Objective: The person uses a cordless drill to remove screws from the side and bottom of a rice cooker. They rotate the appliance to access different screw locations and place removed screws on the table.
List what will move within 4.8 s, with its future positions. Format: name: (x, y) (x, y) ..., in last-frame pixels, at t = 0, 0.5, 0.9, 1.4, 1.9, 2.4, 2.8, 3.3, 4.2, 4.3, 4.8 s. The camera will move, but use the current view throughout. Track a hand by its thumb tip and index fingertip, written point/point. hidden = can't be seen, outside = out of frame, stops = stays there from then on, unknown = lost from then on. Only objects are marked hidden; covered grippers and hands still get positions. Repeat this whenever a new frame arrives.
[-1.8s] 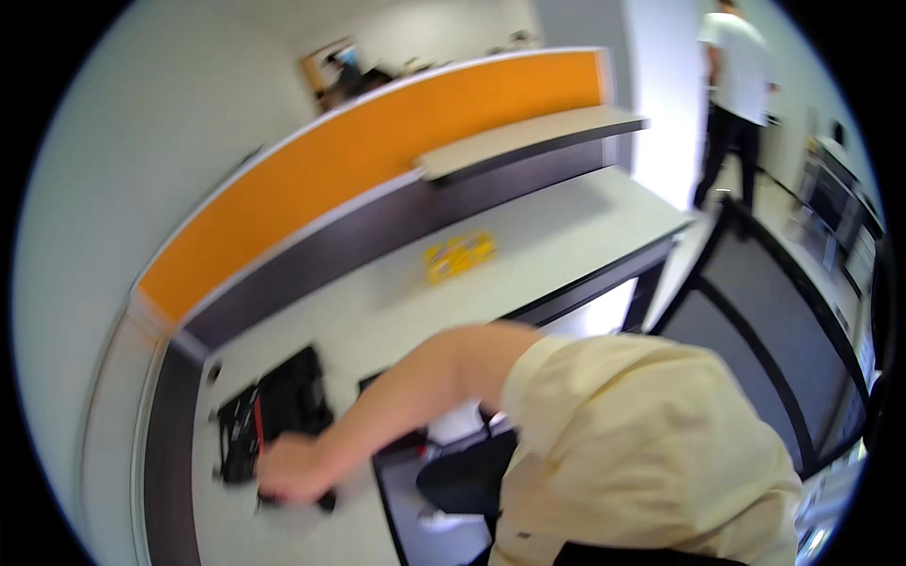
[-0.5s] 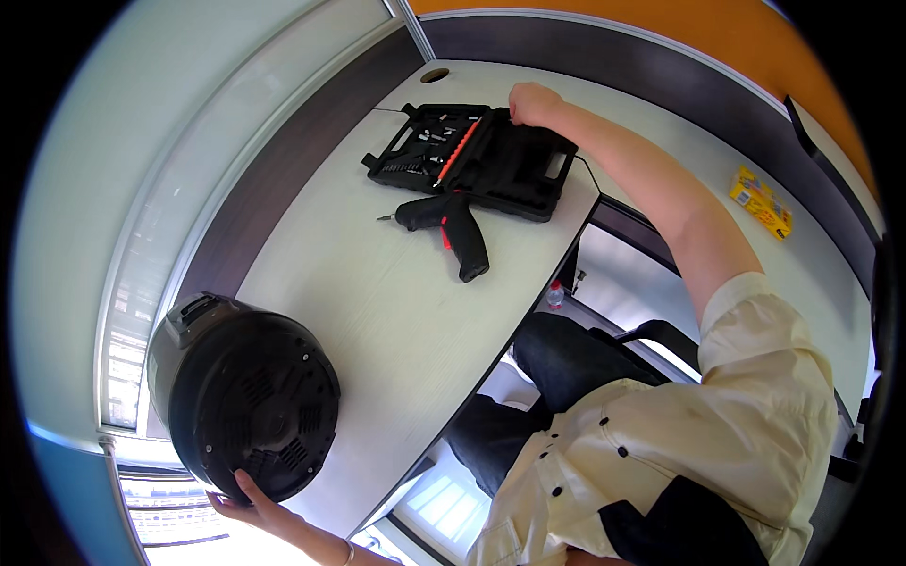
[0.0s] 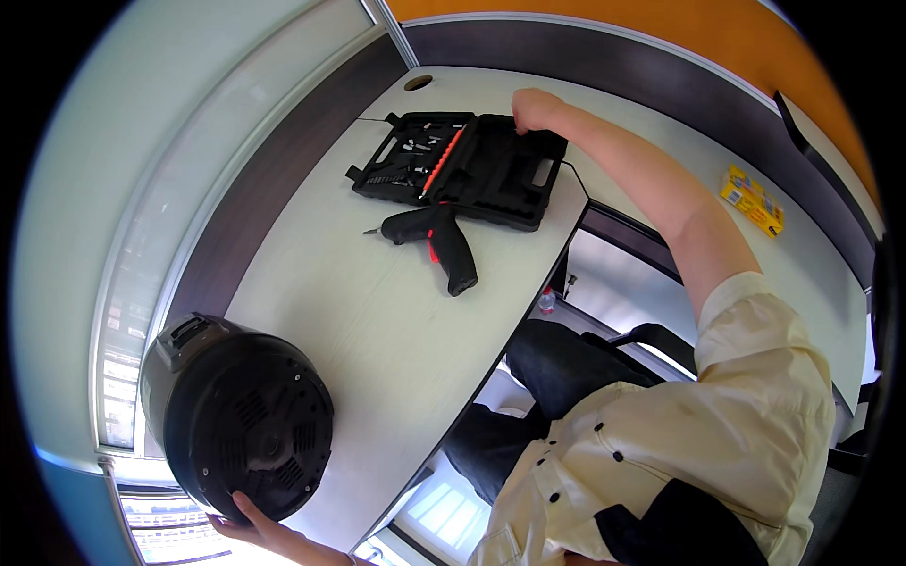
black and red cordless drill: (435, 231) (435, 231) (435, 231) (435, 231) (450, 237) (421, 233) (410, 263) (414, 257) (500, 329) (489, 300) (476, 318)
left hand: (227, 495)/(208, 509) (225, 494)/(206, 509) (226, 497)/(207, 512) (221, 493)/(205, 510) (233, 504)/(201, 515) (240, 478)/(211, 492) (237, 484)/(197, 496) (238, 481)/(198, 493) unknown
right hand: (520, 134)/(519, 120) (547, 136)/(541, 120) (555, 137)/(546, 125) (530, 115)/(532, 108) (426, 291)/(464, 274) (443, 245)/(461, 217) (448, 250)/(448, 254) (487, 282)/(449, 254) (488, 382)/(459, 339) (492, 372)/(456, 320) (516, 326)/(474, 321)

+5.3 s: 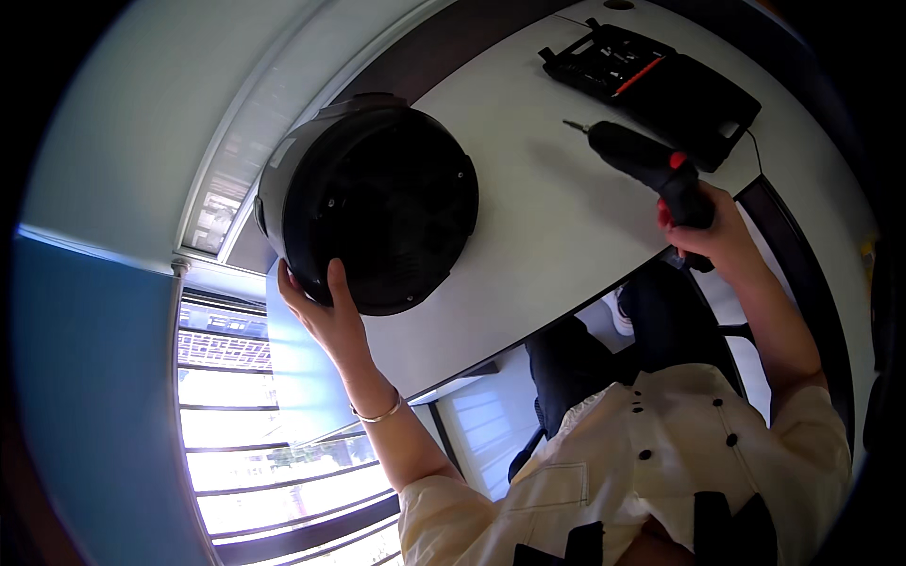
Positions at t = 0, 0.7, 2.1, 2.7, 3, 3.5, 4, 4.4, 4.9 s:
black and red cordless drill: (662, 170) (504, 227) (478, 220) (483, 204) (481, 207) (479, 204) (479, 198) (476, 193) (472, 190)
left hand: (335, 259)/(284, 259) (336, 274)/(284, 257) (338, 277)/(285, 257) (334, 274)/(289, 255) (334, 275)/(288, 257) (334, 274)/(289, 255) (333, 275)/(288, 255) (334, 274)/(288, 256) (344, 274)/(291, 259)
right hand: (666, 234)/(661, 210) (529, 307)/(511, 267) (503, 298)/(489, 261) (495, 286)/(495, 257) (496, 284)/(493, 256) (499, 280)/(494, 249) (499, 277)/(498, 249) stops

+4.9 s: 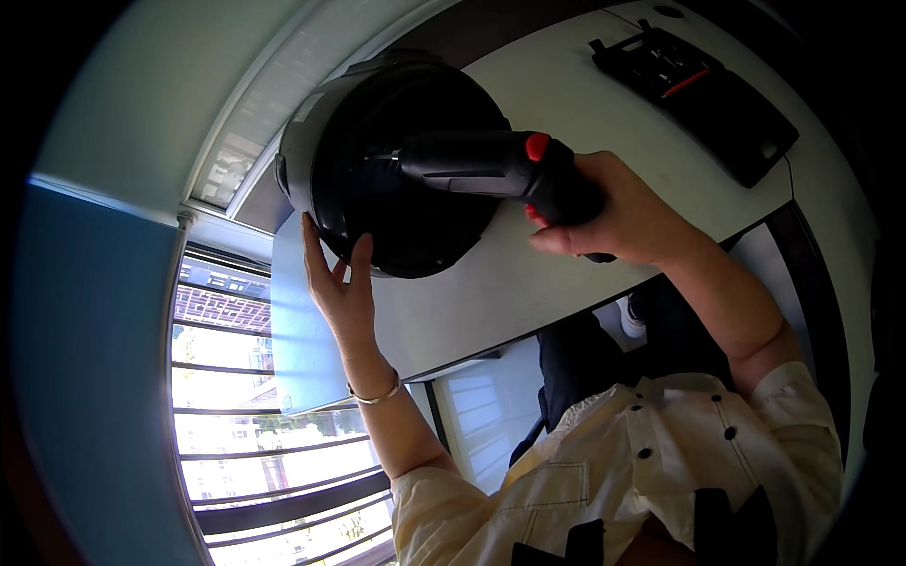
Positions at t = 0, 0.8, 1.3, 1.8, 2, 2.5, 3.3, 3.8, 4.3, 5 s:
black and red cordless drill: (512, 166) (521, 161) (529, 157) (550, 150) (559, 162) (580, 189) (585, 184) (543, 174) (547, 168) (542, 163)
left hand: (366, 236)/(310, 214) (369, 222)/(308, 194) (367, 221)/(308, 194) (366, 220)/(307, 193) (370, 219)/(302, 192) (377, 156)/(371, 140) (386, 155)/(371, 142) (366, 216)/(300, 198) (367, 215)/(309, 197) (367, 215)/(309, 196)
right hand: (542, 251)/(546, 224) (563, 226)/(546, 194) (562, 231)/(549, 196) (569, 233)/(562, 202) (580, 243)/(565, 210) (599, 261)/(580, 230) (602, 258)/(587, 229) (564, 254)/(547, 222) (565, 249)/(549, 218) (556, 244)/(552, 214)

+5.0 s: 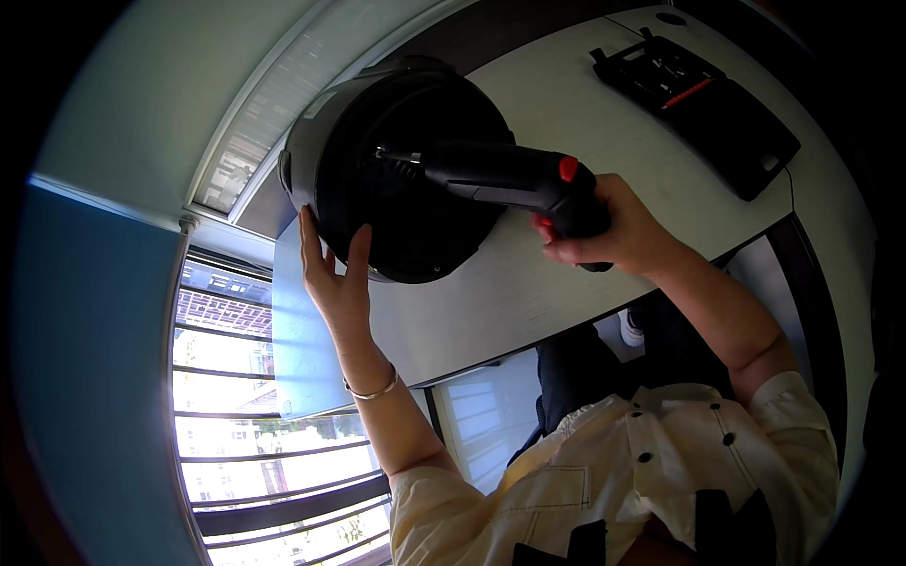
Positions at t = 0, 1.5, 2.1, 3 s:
black and red cordless drill: (538, 180) (550, 186) (609, 184) (705, 178)
left hand: (365, 228)/(309, 208) (387, 161)/(379, 155) (393, 158)/(384, 160) (561, 255)/(564, 239)
right hand: (550, 260)/(547, 230) (557, 265)/(552, 236) (611, 254)/(603, 233) (700, 239)/(691, 220)

